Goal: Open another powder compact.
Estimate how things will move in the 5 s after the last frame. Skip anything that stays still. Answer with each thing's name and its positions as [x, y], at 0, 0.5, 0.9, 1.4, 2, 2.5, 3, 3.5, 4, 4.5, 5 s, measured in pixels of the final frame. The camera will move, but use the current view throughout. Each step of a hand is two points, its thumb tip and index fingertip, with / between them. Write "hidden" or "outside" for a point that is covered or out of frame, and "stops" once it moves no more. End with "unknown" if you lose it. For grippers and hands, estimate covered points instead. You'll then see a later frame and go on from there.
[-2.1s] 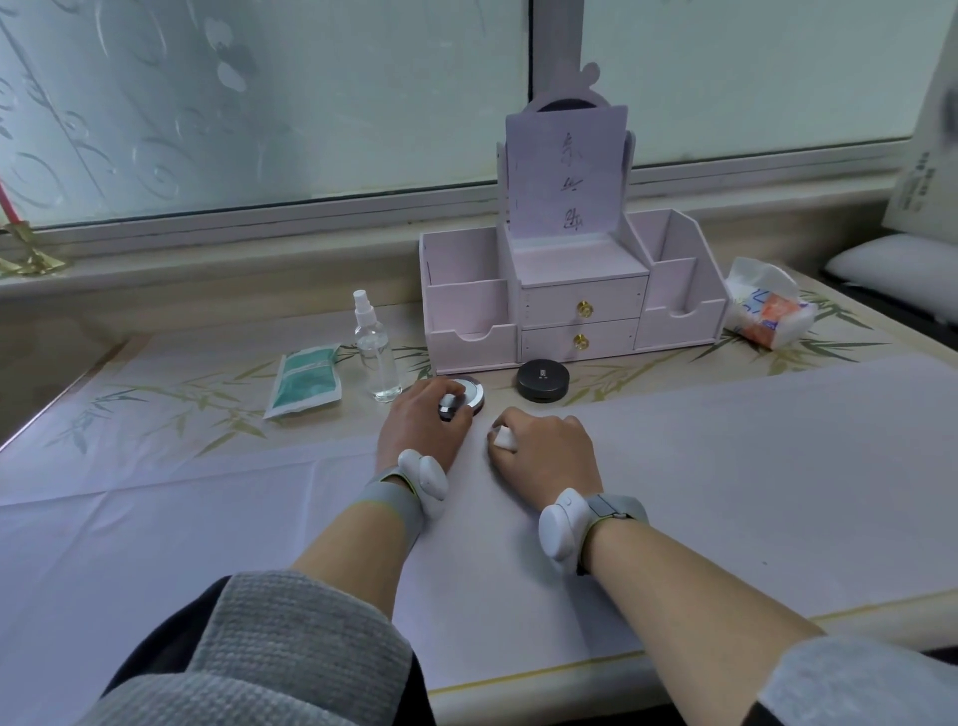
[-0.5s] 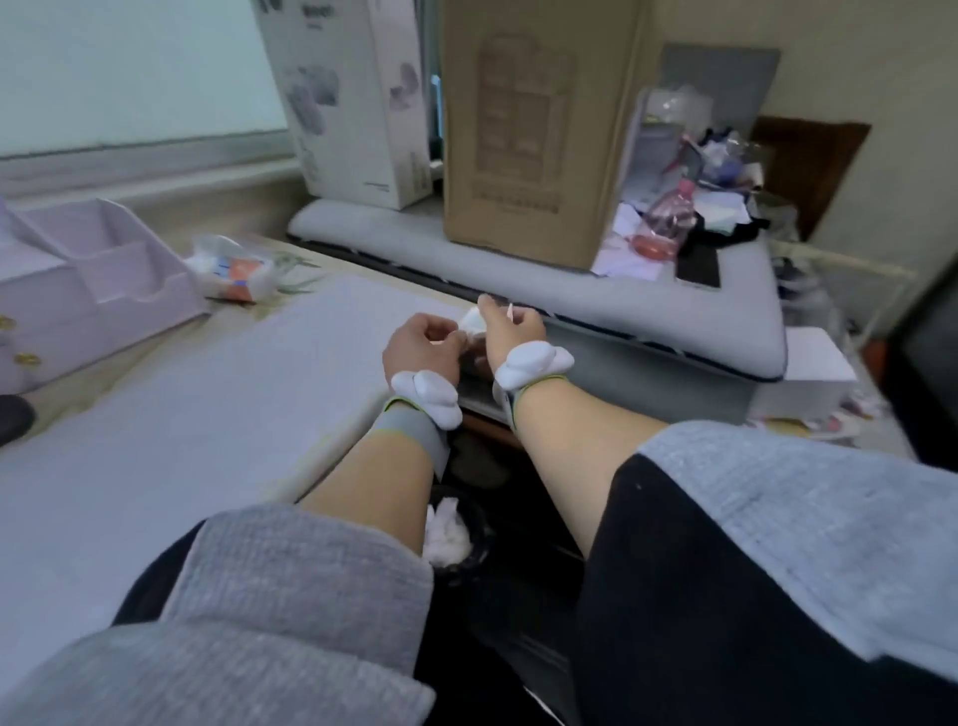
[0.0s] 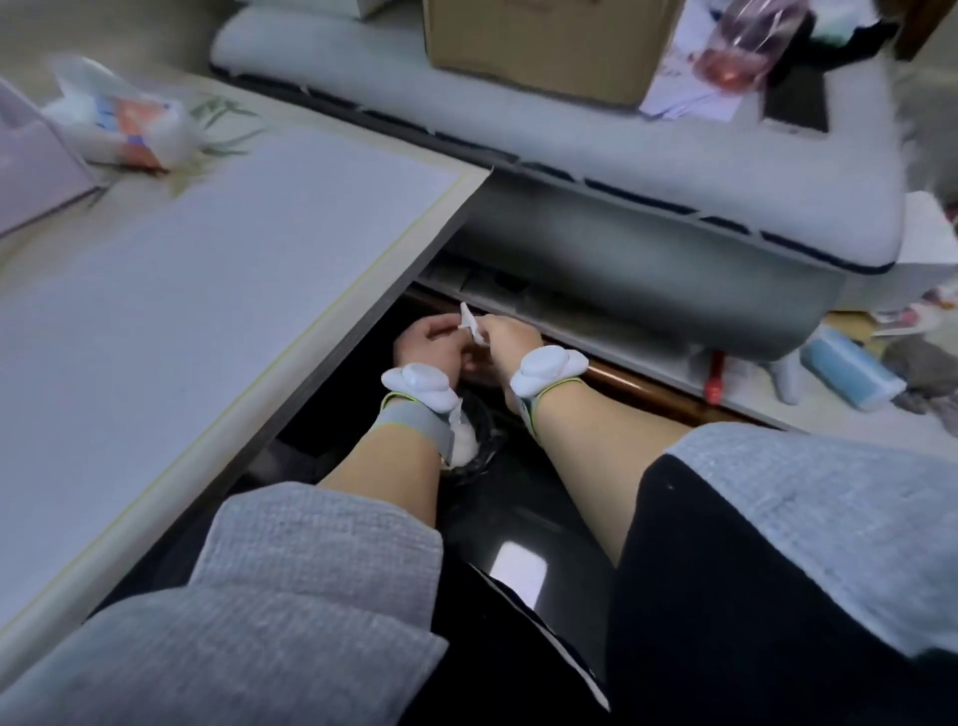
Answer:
crumpled white tissue: [470, 323] [453, 367] [454, 382] [442, 397] hidden hidden hidden hidden hidden hidden hidden
left hand: [474, 334]/[469, 323] [448, 378]/[454, 366] [443, 389]/[444, 381] [416, 406]/[411, 403] [440, 368]/[441, 355] [366, 238]/[390, 230] outside outside outside outside outside

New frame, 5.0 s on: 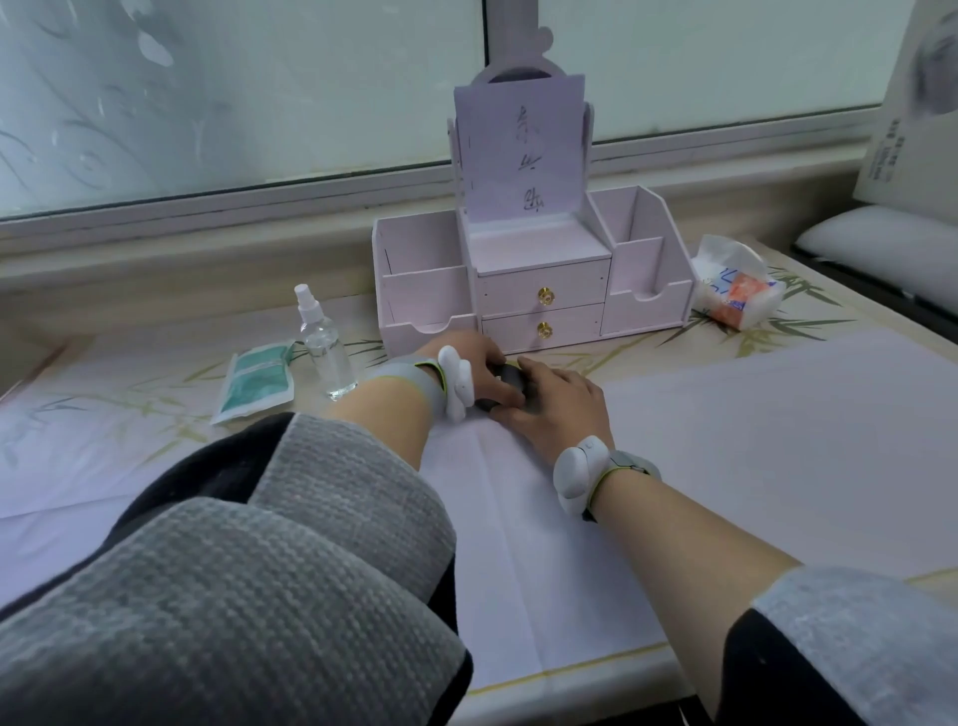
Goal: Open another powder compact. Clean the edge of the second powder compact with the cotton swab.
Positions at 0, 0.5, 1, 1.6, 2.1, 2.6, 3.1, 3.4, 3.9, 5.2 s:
left hand: [520, 395]/[500, 370] [516, 397]/[489, 389] [523, 376]/[501, 382] [511, 323]/[482, 359] [471, 332]/[472, 340] [471, 349]/[478, 348] [362, 383]/[372, 387] [241, 405]/[244, 391] [256, 402]/[260, 388] [267, 416]/[273, 404]
right hand: [493, 402]/[518, 355] [488, 407]/[519, 358] [489, 410]/[522, 356] [499, 413]/[524, 338] [496, 414]/[515, 352] [495, 413]/[511, 367] [376, 386]/[398, 401] [300, 419]/[300, 419] [284, 421]/[284, 405] [270, 417]/[264, 424]

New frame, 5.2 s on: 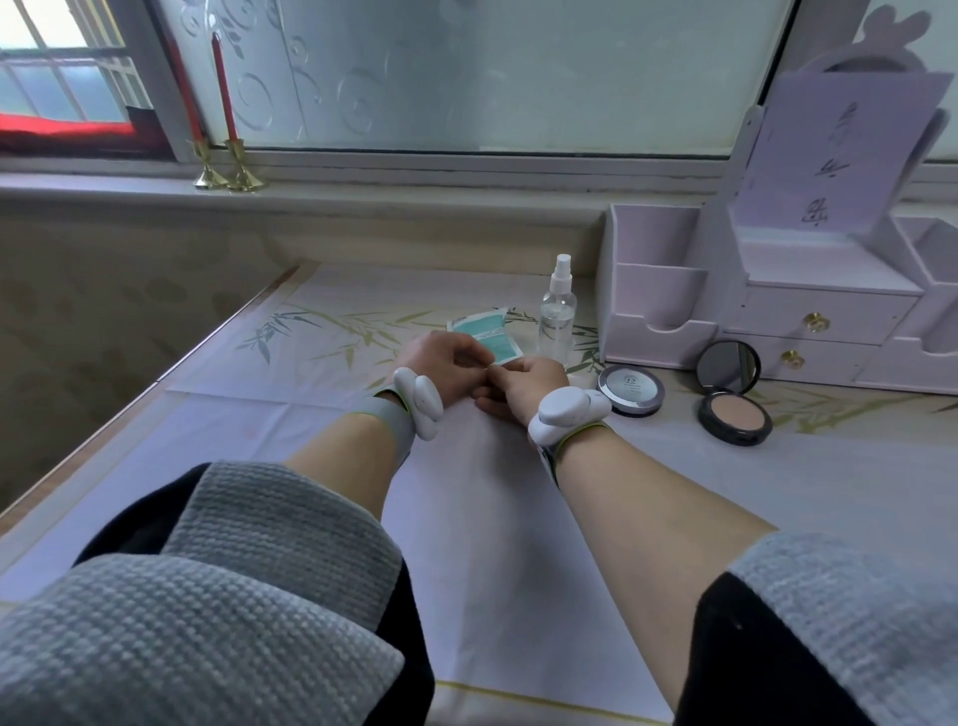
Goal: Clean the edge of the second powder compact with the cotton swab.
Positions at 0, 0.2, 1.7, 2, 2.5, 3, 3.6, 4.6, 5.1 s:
green cotton swab packet: [488, 337] [490, 339] [495, 336] [494, 340] [475, 353] stops
cotton swab: hidden hidden hidden hidden [515, 367] [536, 368] [483, 394] [495, 396] [528, 378]
left hand: [487, 375]/[493, 364] [480, 373]/[490, 364] [484, 347]/[480, 348] [484, 350]/[480, 350] [470, 372]/[468, 372] [464, 387]/[472, 386] [465, 392]/[473, 389] [441, 383]/[446, 390] [457, 378]/[459, 371]
right hand: [489, 376]/[487, 381] [495, 383]/[491, 383] [497, 363]/[483, 373] [503, 364]/[489, 374] [539, 358]/[536, 365] [536, 369]/[528, 365] [497, 398]/[482, 395] [538, 399]/[517, 392] [514, 360]/[516, 400]

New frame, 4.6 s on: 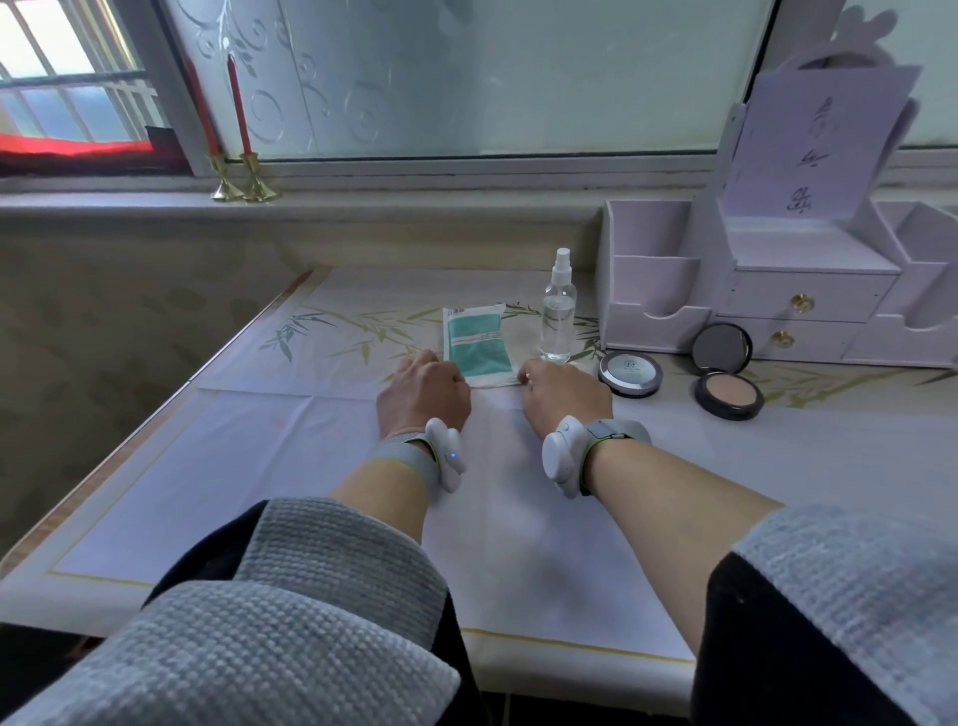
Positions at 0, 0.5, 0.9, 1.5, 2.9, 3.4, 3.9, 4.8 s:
cotton swab: [503, 383] [533, 365] [581, 349] [654, 325] outside outside outside outside
clear spray bottle: [558, 307] [558, 307] [558, 307] [557, 292] outside outside outside outside
left hand: [453, 372]/[457, 379] [467, 367]/[469, 361] [549, 298]/[531, 290] [579, 303]/[557, 288] outside outside outside outside
right hand: [544, 384]/[523, 379] [520, 348]/[523, 386] [582, 311]/[561, 370] [669, 342]/[633, 346] outside outside outside outside

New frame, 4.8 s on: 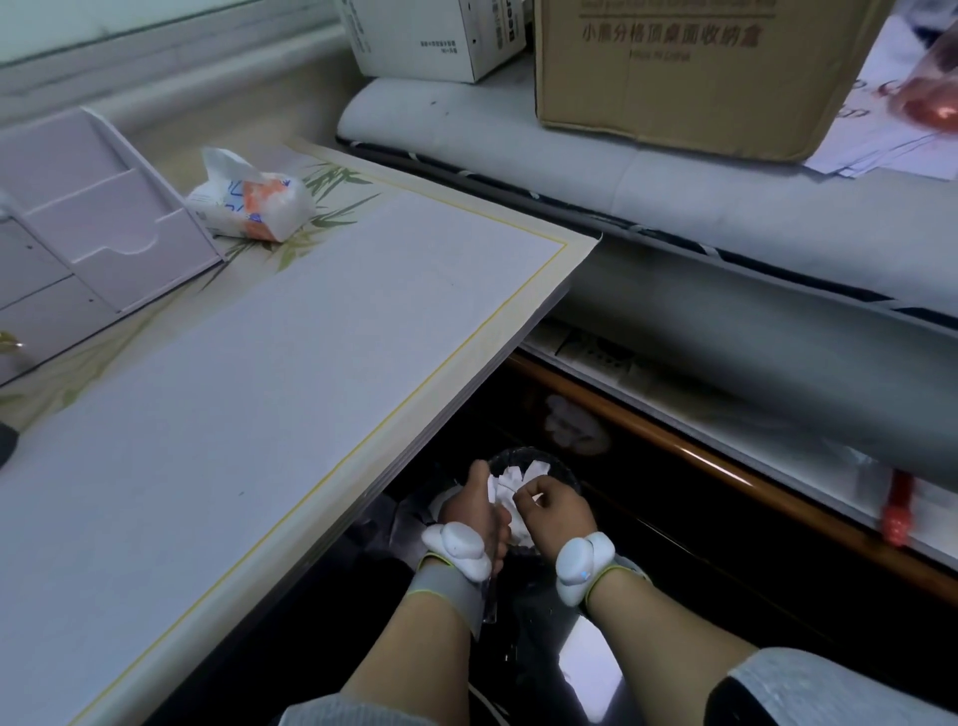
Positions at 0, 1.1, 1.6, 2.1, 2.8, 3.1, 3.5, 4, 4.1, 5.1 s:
black powder compact: [6, 443] [6, 443] [6, 443] [6, 443] [6, 443] [6, 443] [6, 443] outside outside [6, 436]
cotton swab: [518, 489] [487, 325] outside outside outside outside outside [8, 393] [8, 395] [13, 420]
clear spray bottle: [493, 536] [313, 263] outside outside outside outside outside outside stops
left hand: [487, 468]/[487, 517] [374, 235]/[338, 272] outside outside outside outside outside outside outside outside
right hand: [522, 490]/[518, 504] [470, 320]/[468, 339] outside outside outside outside outside [26, 393]/[27, 396] [36, 397]/[28, 398] [27, 404]/[31, 412]

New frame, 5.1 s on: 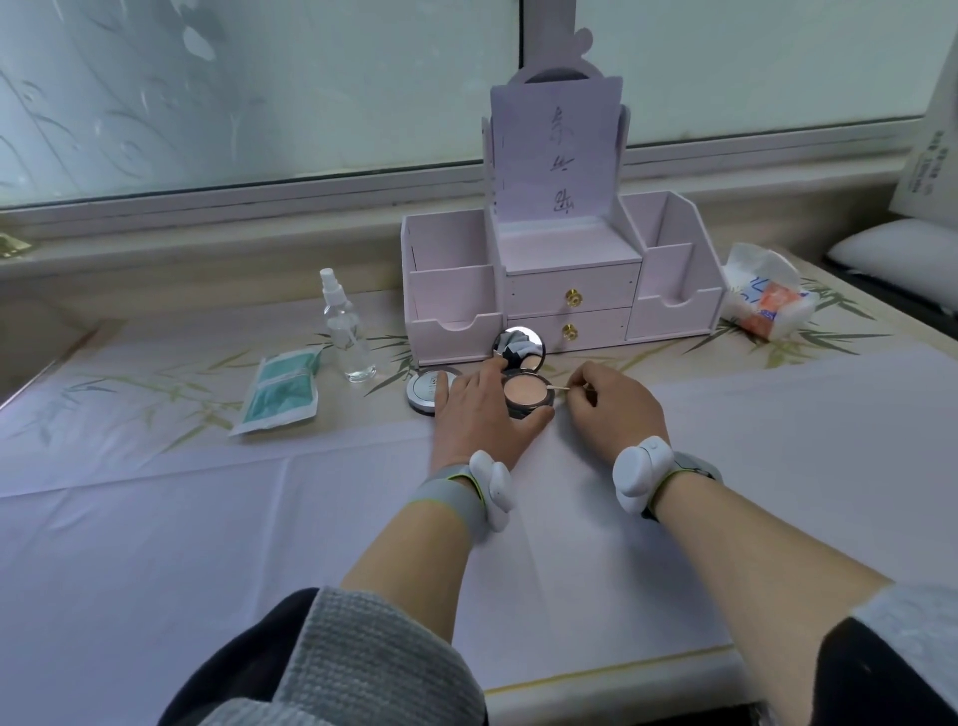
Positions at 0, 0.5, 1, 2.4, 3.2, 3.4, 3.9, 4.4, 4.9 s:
cotton swab: [563, 389] [561, 396] [555, 405] [564, 397] [546, 410] [541, 411] [523, 377] [512, 383] [515, 377]
left hand: [550, 403]/[505, 360] [550, 404]/[505, 362] [550, 403]/[504, 360] [536, 414]/[510, 372] stops
right hand: [580, 385]/[571, 389] [578, 392]/[571, 399] [575, 401]/[570, 409] [581, 396]/[580, 403] [560, 412]/[564, 415] [556, 411]/[558, 416] [536, 384]/[535, 381] [522, 385]/[520, 385] [528, 379]/[524, 379]

